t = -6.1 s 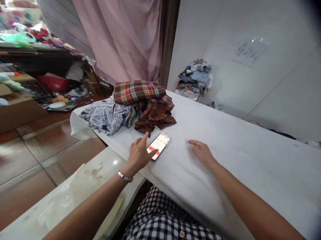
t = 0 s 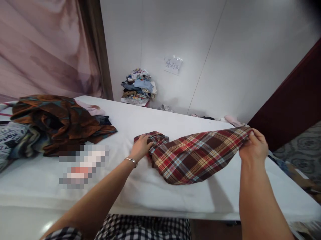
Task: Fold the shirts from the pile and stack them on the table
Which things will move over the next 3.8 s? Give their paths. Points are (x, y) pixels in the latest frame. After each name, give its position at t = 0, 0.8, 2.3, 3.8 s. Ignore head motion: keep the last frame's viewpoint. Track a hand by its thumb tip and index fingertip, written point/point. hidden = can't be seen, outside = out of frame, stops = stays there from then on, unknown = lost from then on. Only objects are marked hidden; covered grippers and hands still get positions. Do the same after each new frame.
red and brown plaid shirt: (193, 157) (181, 147) (186, 151) (177, 145)
left hand: (153, 142)/(152, 138) (143, 123)/(142, 127) (155, 135)/(153, 129) (156, 125)/(148, 119)
right hand: (247, 132)/(251, 130) (195, 170)/(193, 162) (161, 161)/(163, 143) (183, 131)/(180, 132)

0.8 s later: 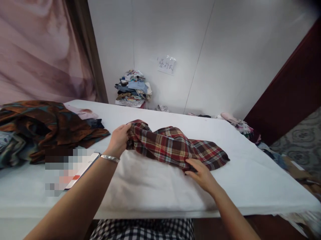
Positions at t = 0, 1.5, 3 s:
red and brown plaid shirt: (173, 147) (179, 150) (168, 145)
left hand: (133, 124)/(133, 128) (147, 136)/(145, 130) (147, 126)/(139, 120)
right hand: (189, 168)/(187, 161) (155, 162)/(156, 144) (173, 130)/(171, 131)

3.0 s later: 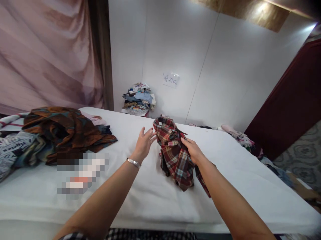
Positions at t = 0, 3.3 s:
red and brown plaid shirt: (175, 152) (176, 161)
left hand: (156, 134)/(148, 128) (192, 128)/(190, 124)
right hand: (180, 138)/(177, 140) (213, 169)/(210, 168)

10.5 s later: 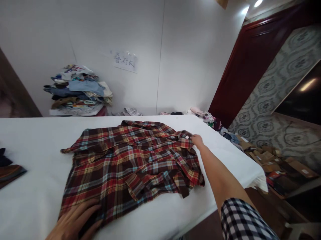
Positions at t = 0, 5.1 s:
red and brown plaid shirt: (133, 163) (127, 157)
right hand: (191, 138)/(192, 138) (198, 153)/(197, 150)

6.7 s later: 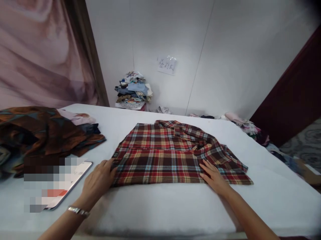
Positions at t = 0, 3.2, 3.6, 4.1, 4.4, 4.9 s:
red and brown plaid shirt: (171, 155) (164, 152) (171, 156) (171, 155) (164, 149) (164, 149)
right hand: (202, 173)/(199, 164) (243, 173)/(238, 169) (208, 160)/(206, 152) (195, 166)/(196, 156) unknown

